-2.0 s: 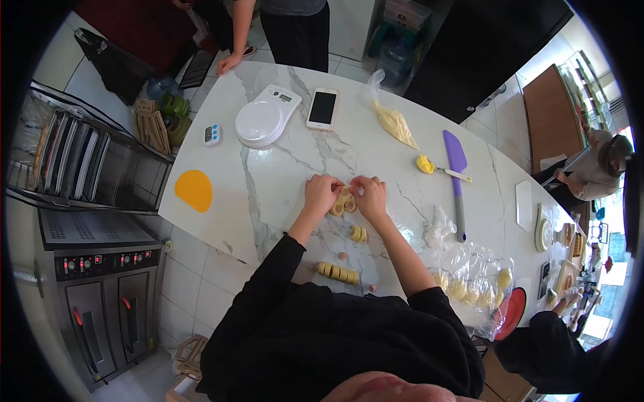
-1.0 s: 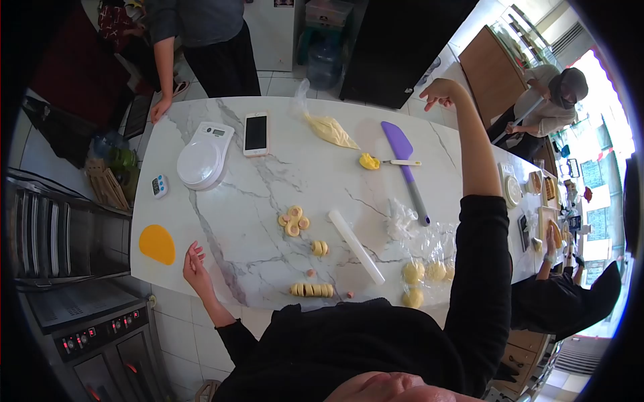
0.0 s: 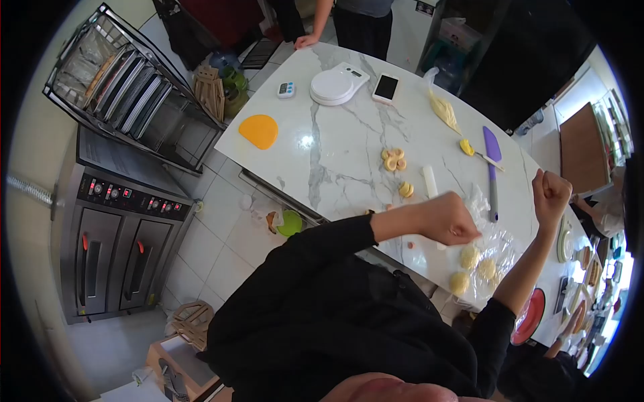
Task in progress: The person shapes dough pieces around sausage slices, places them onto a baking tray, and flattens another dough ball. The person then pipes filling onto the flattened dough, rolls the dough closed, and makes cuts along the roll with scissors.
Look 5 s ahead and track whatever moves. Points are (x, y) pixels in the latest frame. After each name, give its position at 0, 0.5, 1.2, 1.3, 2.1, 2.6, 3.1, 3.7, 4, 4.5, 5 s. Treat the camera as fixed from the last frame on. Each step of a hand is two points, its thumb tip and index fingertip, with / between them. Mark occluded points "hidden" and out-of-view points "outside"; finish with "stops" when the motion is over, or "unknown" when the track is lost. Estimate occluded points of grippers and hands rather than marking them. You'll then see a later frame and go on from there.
small notched sausage dough piece: (406, 189) (406, 189) (412, 192) (417, 185) (407, 161) (403, 161) (404, 152) (396, 159) (399, 162) (395, 162) (394, 158)
left hand: (472, 243)/(451, 235) (387, 182)/(387, 174) (394, 172)/(394, 164) (397, 160)/(394, 152) (394, 165)/(390, 155) (394, 157)/(391, 148) (397, 143)/(401, 143) (386, 151)/(390, 145) (394, 155)/(395, 148) (388, 157)/(389, 152) (389, 158)/(387, 156)
right hand: (537, 174)/(542, 192) (535, 237)/(546, 201) (413, 197)/(416, 182) (416, 192)/(418, 178) (408, 157)/(409, 154) (400, 164)/(406, 157) (413, 151)/(412, 146) (406, 165)/(410, 162) (404, 170)/(408, 167) (400, 176)/(406, 171) (403, 169)/(410, 163)

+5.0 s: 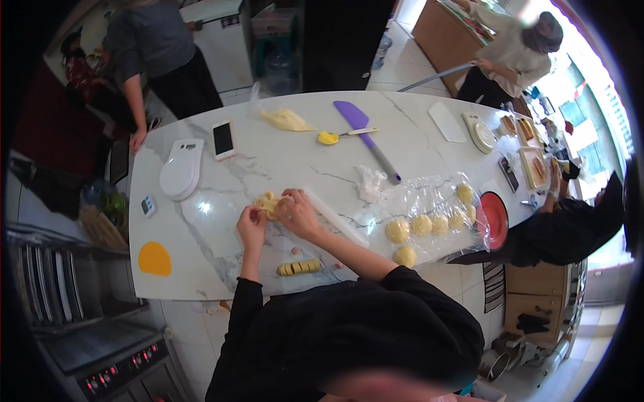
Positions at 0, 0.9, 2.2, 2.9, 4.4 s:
left hand: (264, 210)/(260, 209) (269, 210)/(265, 205) (287, 224)/(285, 209) (282, 218)/(278, 215) (269, 226)/(270, 217)
right hand: (280, 214)/(282, 204) (270, 199)/(270, 190) (276, 194)/(276, 190) (285, 205)/(287, 208) (284, 217)/(282, 206)

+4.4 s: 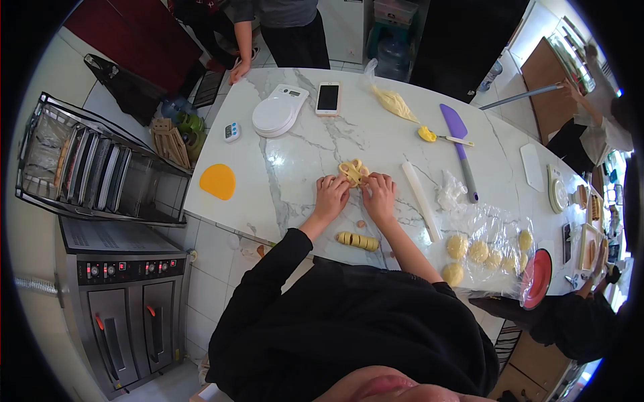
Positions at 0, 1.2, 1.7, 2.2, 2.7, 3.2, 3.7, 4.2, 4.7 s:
small pink sausage end: (360, 223) (360, 223) (360, 223) (360, 223) (366, 186) (354, 169) stops
left hand: (346, 191)/(351, 183) (345, 168)/(343, 157) (342, 176)/(341, 172) (339, 183)/(340, 172) (286, 204)/(286, 191) (283, 215)/(286, 207) (286, 206)/(290, 197) (273, 208)/(277, 202) (289, 203)/(292, 195)
right hand: (363, 188)/(366, 178) (364, 177)/(362, 171) (352, 175)/(348, 170) (361, 180)/(355, 171) (366, 194)/(364, 188) (357, 171)/(357, 167) (345, 148)/(349, 134) (321, 179)/(329, 146) (342, 163)/(356, 139)

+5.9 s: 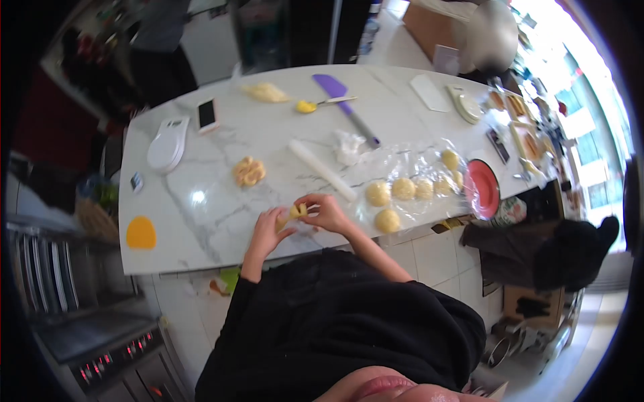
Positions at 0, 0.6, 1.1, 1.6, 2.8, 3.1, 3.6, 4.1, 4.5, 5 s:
pair of dough-wrapped sausage slices: (298, 211) (287, 210) (288, 204) (289, 204) (287, 201) stops
pair of dough-wrapped sausage slices: (285, 218) (282, 224) (280, 228) (280, 228) (280, 228) (280, 228) (287, 221) (291, 206) (286, 199) (286, 199)
left hand: (292, 229)/(285, 211) (294, 211)/(286, 198) (287, 205)/(286, 199) (279, 207)/(279, 201) (281, 206)/(282, 192) (280, 207)/(281, 189) (274, 242)/(270, 221) (291, 216)/(286, 203) (287, 214)/(278, 210) (286, 211)/(279, 205)
right hand: (303, 219)/(298, 204) (293, 215)/(289, 202) (292, 207)/(291, 200) (297, 205)/(295, 195) (301, 211)/(297, 200) (302, 209)/(297, 198) (292, 225)/(285, 213) (295, 213)/(289, 201) (288, 192)/(287, 183) (289, 189)/(289, 183)

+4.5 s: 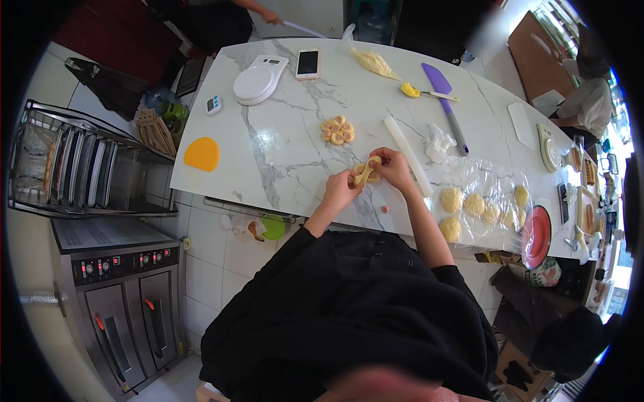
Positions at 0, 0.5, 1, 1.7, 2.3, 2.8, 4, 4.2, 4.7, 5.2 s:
pair of dough-wrapped sausage slices: hidden hidden hidden hidden (330, 194) hidden (357, 188) (360, 183) (371, 170) (368, 174)
left hand: (363, 186)/(355, 178) (364, 182)/(360, 174) (362, 187)/(359, 176) (363, 187)/(362, 171) (362, 204)/(369, 180) (359, 173)/(364, 165) (352, 190)/(356, 179) (352, 183)/(358, 175) (364, 164)/(367, 155) (361, 161)/(364, 158)
right hand: (371, 164)/(372, 156) (373, 162)/(375, 157) (377, 168)/(377, 157) (376, 180)/(377, 172) (371, 180)/(368, 161) (375, 182)/(371, 165) (363, 188)/(359, 180) (368, 184)/(364, 179) (379, 183)/(380, 178) (378, 188)/(383, 185)

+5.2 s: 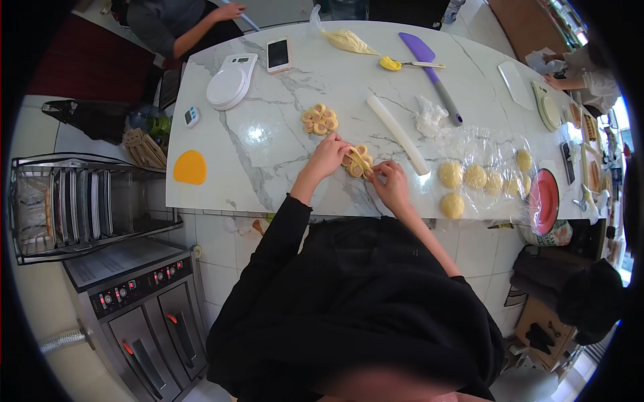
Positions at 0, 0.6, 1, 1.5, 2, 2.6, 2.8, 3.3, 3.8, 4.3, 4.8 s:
pair of dough-wrapped sausage slices: (357, 162) (367, 164) (374, 165) hidden hidden hidden (356, 156) (357, 156) (354, 157) (351, 162) (350, 163)
left hand: (348, 148)/(351, 144) (351, 151)/(349, 148) (356, 156)/(356, 148) (361, 170)/(356, 150) (362, 171)/(356, 150) (360, 168)/(358, 149) (356, 169)/(357, 149) (355, 173)/(354, 162) (358, 183)/(355, 179) (355, 151)/(348, 139) (351, 149)/(348, 141)
right hand: (370, 174)/(375, 170) (364, 168)/(366, 164) (368, 162)/(373, 156) (364, 166)/(368, 156) (364, 152)/(365, 144) (369, 152)/(368, 137) (369, 155)/(371, 146) (369, 172)/(370, 167) (369, 182)/(372, 170) (358, 153)/(357, 142) (359, 148)/(356, 145)

